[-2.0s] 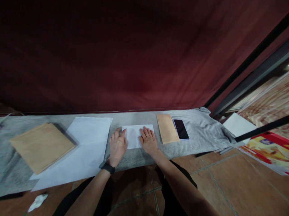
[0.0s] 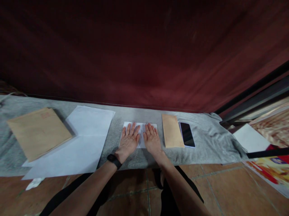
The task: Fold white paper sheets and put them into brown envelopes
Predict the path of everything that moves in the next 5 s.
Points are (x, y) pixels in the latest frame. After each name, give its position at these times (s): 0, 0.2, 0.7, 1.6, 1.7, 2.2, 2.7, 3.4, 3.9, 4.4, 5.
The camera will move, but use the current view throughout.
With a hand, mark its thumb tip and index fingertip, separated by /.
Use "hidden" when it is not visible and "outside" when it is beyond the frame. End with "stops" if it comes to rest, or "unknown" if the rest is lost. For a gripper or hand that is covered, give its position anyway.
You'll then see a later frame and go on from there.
folded white paper sheet: (140, 135) (140, 135) (141, 135) (140, 135) (140, 135) (140, 135) (140, 135) (145, 128) (136, 124) (138, 131) (139, 130)
left hand: (138, 136)/(139, 127) (138, 136)/(140, 128) (138, 136)/(140, 127) (137, 135)/(134, 126) stops
right hand: (145, 134)/(146, 126) (142, 135)/(141, 128) (146, 134)/(149, 126) (151, 134)/(154, 126) (151, 134)/(154, 126) (156, 133)/(157, 127) (156, 132)/(155, 133) (158, 125)/(156, 126) (151, 131)/(150, 128) (153, 131)/(150, 126) (138, 134)/(139, 126)

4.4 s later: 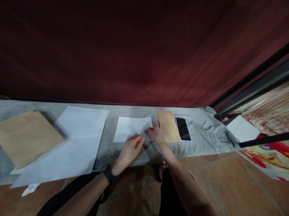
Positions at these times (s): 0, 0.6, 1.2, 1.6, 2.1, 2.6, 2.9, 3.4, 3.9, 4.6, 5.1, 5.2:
folded white paper sheet: (134, 129) (135, 128) (135, 130) (135, 129) (135, 129) (135, 129) (135, 129) (135, 130) (136, 130) (138, 125) (131, 131) (132, 134)
left hand: (145, 139)/(145, 142) (135, 135)/(137, 125) (128, 133)/(126, 124) (128, 134)/(127, 124) (135, 136)/(135, 126) (134, 133)/(136, 124) (133, 132)/(135, 123) (128, 132)/(127, 123) (127, 132)/(125, 123) (126, 129)/(123, 121) (118, 120)/(117, 115) (128, 128)/(129, 124)
right hand: (149, 128)/(146, 123) (134, 132)/(134, 125) (140, 132)/(145, 124) (144, 132)/(148, 124) (138, 132)/(138, 125) (137, 131)/(137, 124) (138, 132)/(139, 124) (143, 131)/(147, 123) (150, 131)/(153, 124) (152, 124)/(151, 125) (139, 142)/(135, 142) (138, 146)/(134, 144)

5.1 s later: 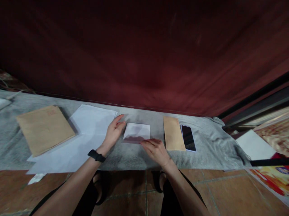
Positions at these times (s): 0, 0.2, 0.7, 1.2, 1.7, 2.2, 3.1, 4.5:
left hand: (126, 121)/(125, 116) (134, 130)/(136, 126) (128, 133)/(130, 133) (129, 133)/(127, 137) (127, 133)/(126, 137) (127, 132)/(125, 134) (128, 132)/(126, 134) (138, 136)/(135, 127)
right hand: (144, 145)/(139, 144) (142, 149)/(138, 146) (149, 135)/(147, 137) (149, 135)/(149, 136) (149, 135)/(150, 137) (149, 135)/(151, 133) (137, 138)/(138, 130) (144, 137)/(146, 129)

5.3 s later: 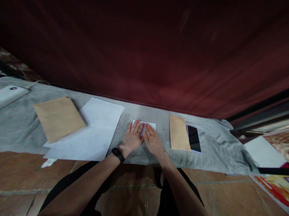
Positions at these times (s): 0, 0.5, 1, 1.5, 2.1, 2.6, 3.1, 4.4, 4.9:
left hand: (143, 135)/(143, 125) (143, 135)/(144, 126) (139, 133)/(138, 123) (136, 132)/(136, 123) (137, 133)/(136, 123) (149, 135)/(148, 125) (144, 132)/(143, 123) (144, 134)/(142, 124) (145, 134)/(142, 124)
right hand: (144, 134)/(145, 126) (145, 134)/(146, 125) (151, 132)/(153, 125) (155, 132)/(157, 125) (142, 136)/(142, 128) (145, 136)/(145, 128) (147, 134)/(149, 126) (157, 131)/(157, 126) (154, 130)/(154, 129)

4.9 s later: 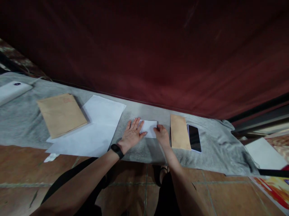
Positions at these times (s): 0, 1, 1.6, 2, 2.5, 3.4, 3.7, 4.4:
folded white paper sheet: (147, 129) (146, 123) (145, 130) (145, 129) (144, 129) (143, 122) (144, 123) (142, 135)
left hand: (146, 133)/(143, 122) (136, 123)/(141, 113) (140, 132)/(146, 126) (144, 131)/(147, 123) (138, 128)/(136, 119) (139, 121)/(138, 117) (139, 122)/(139, 117) (142, 129)/(144, 120)
right hand: (155, 128)/(155, 127) (156, 130)/(155, 128) (156, 132)/(149, 128) (147, 133)/(149, 125) (151, 133)/(153, 125) (156, 126)/(154, 127) (154, 126)/(154, 127) (152, 132)/(151, 132)

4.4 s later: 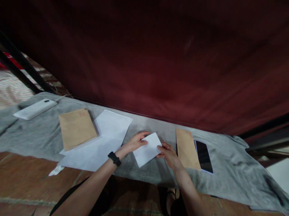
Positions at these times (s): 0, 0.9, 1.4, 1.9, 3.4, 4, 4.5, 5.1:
folded white paper sheet: (148, 149) (152, 150) (153, 151) (153, 153) stops
brown envelope with red print: (77, 128) (77, 128) (77, 128) (77, 128) (91, 120) (140, 127) (150, 132) (146, 142)
left hand: (148, 143)/(150, 134) (146, 140)/(150, 133) (155, 154)/(152, 141) (125, 136)/(123, 128) (90, 129)/(88, 128) (141, 135)/(139, 131) (155, 153)/(153, 153) (144, 153)/(152, 134)
right hand: (158, 147)/(158, 147) (151, 149)/(150, 141) (151, 152)/(150, 141) (156, 151)/(157, 141) (155, 148)/(156, 140) (151, 142)/(149, 141) (162, 138)/(161, 139) (161, 144)/(158, 144)

